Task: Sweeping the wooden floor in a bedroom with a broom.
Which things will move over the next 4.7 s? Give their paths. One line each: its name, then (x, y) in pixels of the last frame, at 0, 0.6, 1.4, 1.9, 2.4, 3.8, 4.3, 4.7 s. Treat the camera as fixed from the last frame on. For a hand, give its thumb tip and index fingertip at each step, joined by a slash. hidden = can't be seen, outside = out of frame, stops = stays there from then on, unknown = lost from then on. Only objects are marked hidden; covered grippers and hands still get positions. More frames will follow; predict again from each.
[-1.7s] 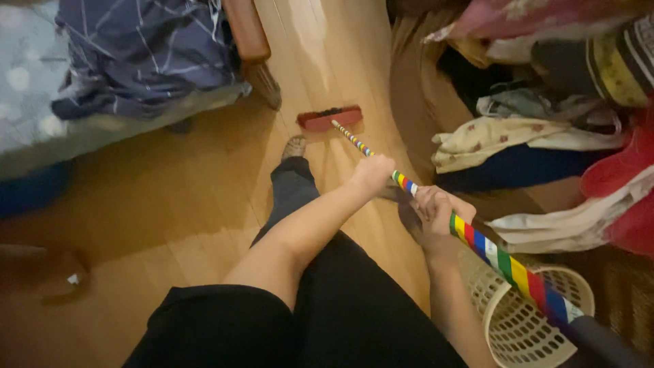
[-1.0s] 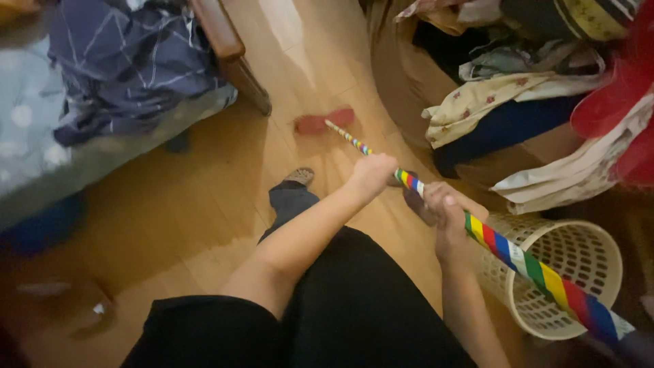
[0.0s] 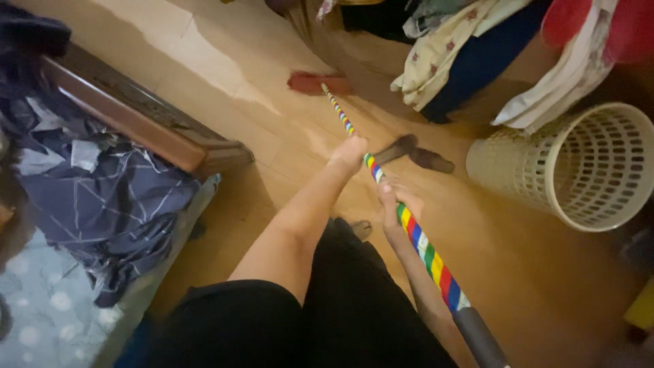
broom with multicolored striped handle and red head: (374, 169) (403, 224) (394, 306) (413, 291) (404, 248) (471, 269) (459, 227) (443, 232)
dark purple slipper: (395, 149) (395, 149) (395, 149) (395, 149) (395, 149) (441, 181) stops
left hand: (357, 152)/(362, 149) (388, 198)/(388, 197) (379, 275)/(378, 268) (391, 258)/(391, 249) (381, 221)/(380, 210) (444, 246)/(446, 235) (435, 200)/(452, 192) (423, 208)/(430, 204)
right hand: (387, 189)/(381, 199) (429, 252)/(423, 274) (424, 352)/outside (453, 355)/outside (448, 294)/(437, 308) (532, 317)/(504, 324) (499, 261)/(482, 267) (472, 259)/(459, 268)

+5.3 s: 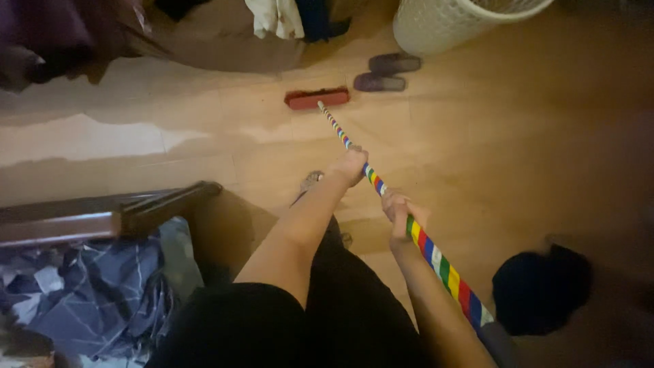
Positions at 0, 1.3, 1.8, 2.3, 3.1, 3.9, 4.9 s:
broom with multicolored striped handle and red head: (375, 181) (403, 265) (426, 182) (450, 112) (494, 104) (460, 61) (504, 64)
dark purple slipper: (394, 64) (394, 64) (394, 64) (402, 69) (425, 96) stops
cream plastic laundry basket: (455, 15) (455, 15) (455, 15) (455, 15) (455, 15) (455, 15) outside
left hand: (362, 168)/(363, 162) (380, 233)/(380, 226) (403, 157)/(393, 154) (427, 106)/(416, 111) (453, 103)/(453, 99) (429, 47)/(427, 52) (458, 68)/(461, 64)
right hand: (403, 200)/(397, 219) (442, 316)/(436, 328) (471, 210)/(471, 227) (498, 102)/(492, 128) (578, 88)/(562, 117) (508, 35)/(507, 55) (588, 31)/(567, 59)

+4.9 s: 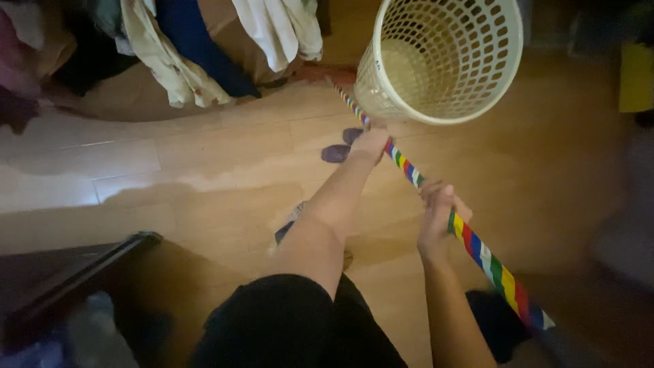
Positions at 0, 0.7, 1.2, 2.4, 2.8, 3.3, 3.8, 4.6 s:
broom with multicolored striped handle and red head: (406, 168) (368, 170) (375, 188) (371, 320) outside (411, 344) (479, 329) outside
left hand: (379, 144)/(384, 138) (352, 139)/(356, 134) (355, 173)/(356, 167) (354, 281)/(345, 277) (318, 280)/(311, 260) (283, 257)/(287, 248) (342, 240)/(348, 233) (412, 210)/(415, 202)
right hand: (449, 189)/(434, 209) (376, 198)/(370, 206) (398, 210)/(390, 229) outside outside (477, 344)/(468, 354) (562, 325)/(541, 351) outside

